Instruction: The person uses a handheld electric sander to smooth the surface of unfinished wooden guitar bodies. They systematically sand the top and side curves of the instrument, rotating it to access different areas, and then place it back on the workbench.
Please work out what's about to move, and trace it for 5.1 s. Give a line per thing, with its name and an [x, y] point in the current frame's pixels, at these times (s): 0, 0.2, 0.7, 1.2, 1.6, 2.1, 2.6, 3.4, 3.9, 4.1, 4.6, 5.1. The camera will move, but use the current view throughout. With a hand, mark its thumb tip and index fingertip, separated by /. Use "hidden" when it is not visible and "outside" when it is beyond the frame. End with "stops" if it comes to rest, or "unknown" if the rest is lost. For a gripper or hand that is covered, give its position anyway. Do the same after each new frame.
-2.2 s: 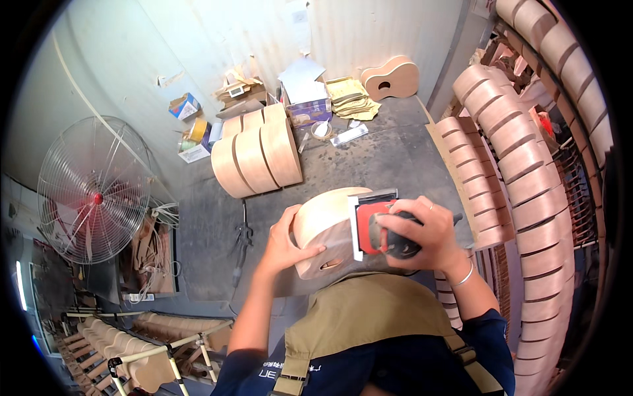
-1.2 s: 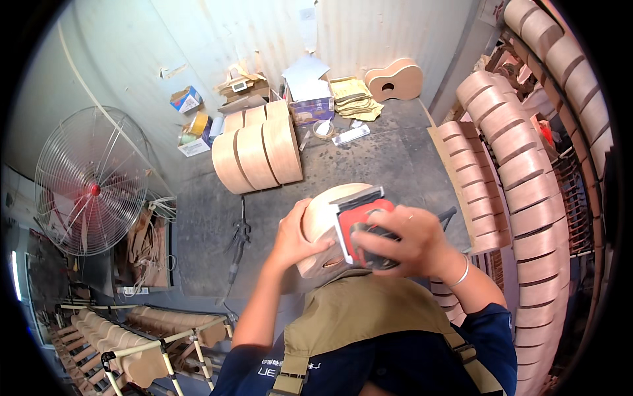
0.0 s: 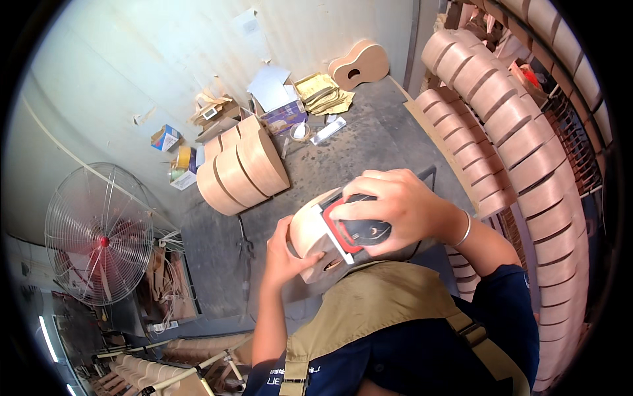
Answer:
red and black electric sander: [351, 225] [375, 207] [356, 208] [368, 205] [399, 216] [384, 200] [382, 194] [382, 179] [373, 183] [364, 189] [371, 184] [370, 181]
left hand: [321, 255]/[298, 219] [307, 260]/[282, 226] [316, 246]/[290, 212] [307, 253]/[282, 220] [302, 267]/[269, 236] [318, 266]/[281, 233] [318, 265]/[283, 232] [324, 259]/[287, 228] [322, 254]/[285, 224] [323, 251]/[287, 221] [323, 250]/[286, 221] [329, 250]/[294, 219]
right hand: [361, 243]/[341, 215] [383, 215]/[369, 191] [364, 226]/[349, 201] [378, 220]/[365, 193] [404, 219]/[413, 194] [390, 206]/[404, 171] [385, 199]/[399, 165] [383, 186]/[398, 152] [377, 192]/[392, 156] [371, 202]/[385, 161] [376, 194]/[391, 157] [378, 186]/[376, 143]

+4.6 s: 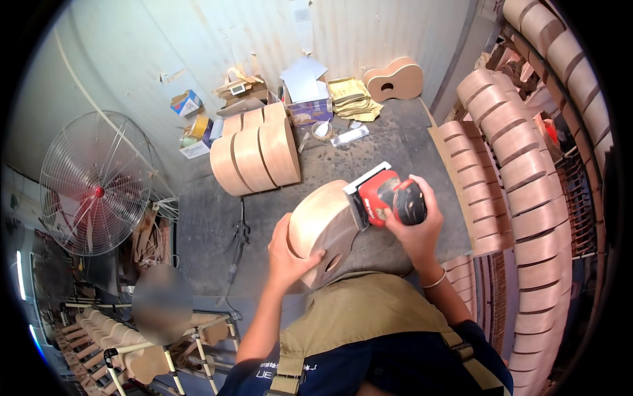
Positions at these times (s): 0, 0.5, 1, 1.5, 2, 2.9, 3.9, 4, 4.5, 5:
unfinished wooden guitar body: [324, 233] [331, 232] [335, 232] [328, 232] [326, 231] [295, 246] [315, 235] [317, 234] [308, 229] [308, 235]
red and black electric sander: [387, 198] [387, 196] [390, 198] [389, 202] [373, 210] [368, 207] [374, 208] [374, 200] [351, 218] [368, 210]
left hand: [322, 252]/[292, 214] [329, 253]/[302, 214] [333, 253]/[305, 213] [326, 252]/[299, 213] [330, 243]/[302, 204] [279, 280]/[249, 242] [312, 245]/[284, 214] [313, 243]/[284, 212] [313, 240]/[284, 209] [305, 244]/[276, 214]
right hand: [389, 210]/[412, 177] [393, 202]/[401, 161] [395, 203]/[403, 164] [393, 210]/[409, 173] [375, 230]/[393, 188] [373, 219]/[390, 183] [383, 205]/[394, 180] [379, 207]/[394, 170] [356, 241]/[368, 196] [374, 214]/[393, 187]

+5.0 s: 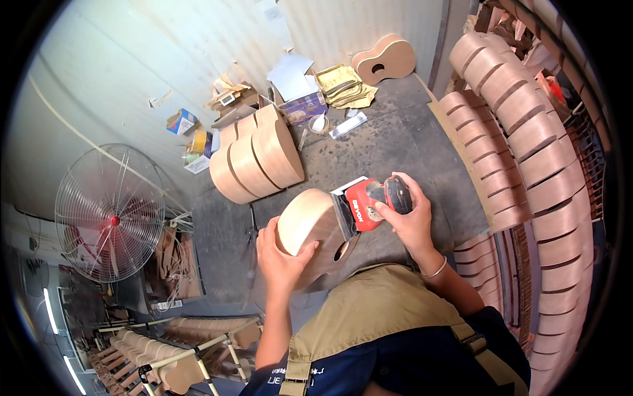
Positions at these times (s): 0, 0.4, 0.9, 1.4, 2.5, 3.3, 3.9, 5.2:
unfinished wooden guitar body: [315, 236] [312, 233] [317, 236] [325, 236] [302, 238] [292, 277] [292, 281] [299, 282]
red and black electric sander: [371, 203] [346, 219] [365, 194] [373, 187] [331, 227] [339, 226] [330, 229] [338, 232]
left hand: [312, 245]/[279, 219] [313, 241]/[282, 214] [316, 248]/[282, 221] [320, 250]/[289, 221] [310, 249]/[272, 226] [293, 285]/[249, 275] [302, 281]/[257, 279] [305, 297]/[260, 297]
right hand: [377, 206]/[394, 175] [354, 241]/[367, 199] [369, 205]/[384, 164] [376, 193]/[379, 149] [343, 247]/[344, 207] [349, 234]/[345, 195] [334, 235]/[335, 197] [345, 239]/[346, 204]

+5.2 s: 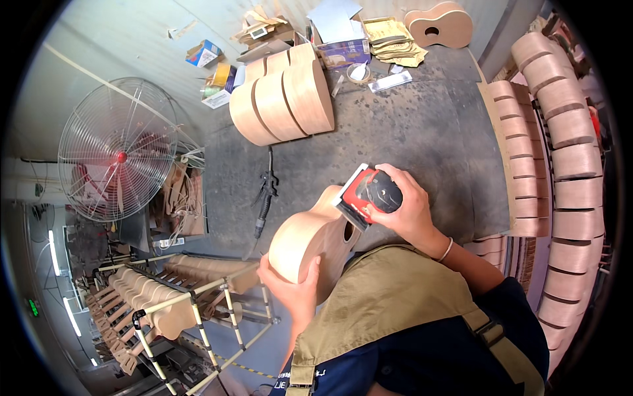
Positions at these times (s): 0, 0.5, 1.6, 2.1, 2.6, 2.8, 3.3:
unfinished wooden guitar body: [313, 243] [310, 251] [303, 245] [298, 245] [295, 238] [295, 237] [288, 239]
red and black electric sander: [367, 196] [358, 214] [349, 227] [344, 224] [344, 223] [347, 227] [328, 214]
left hand: [316, 259]/[267, 252] [319, 266]/[268, 256] [310, 264]/[271, 238] [303, 264]/[265, 237] [295, 258]/[259, 230] [293, 255]/[258, 228] [287, 245]/[252, 223]
right hand: [372, 206]/[381, 167] [365, 223]/[372, 178] [366, 231]/[343, 200] [360, 226]/[337, 197] [357, 230]/[331, 203] [359, 236]/[333, 212] [343, 231]/[323, 201]

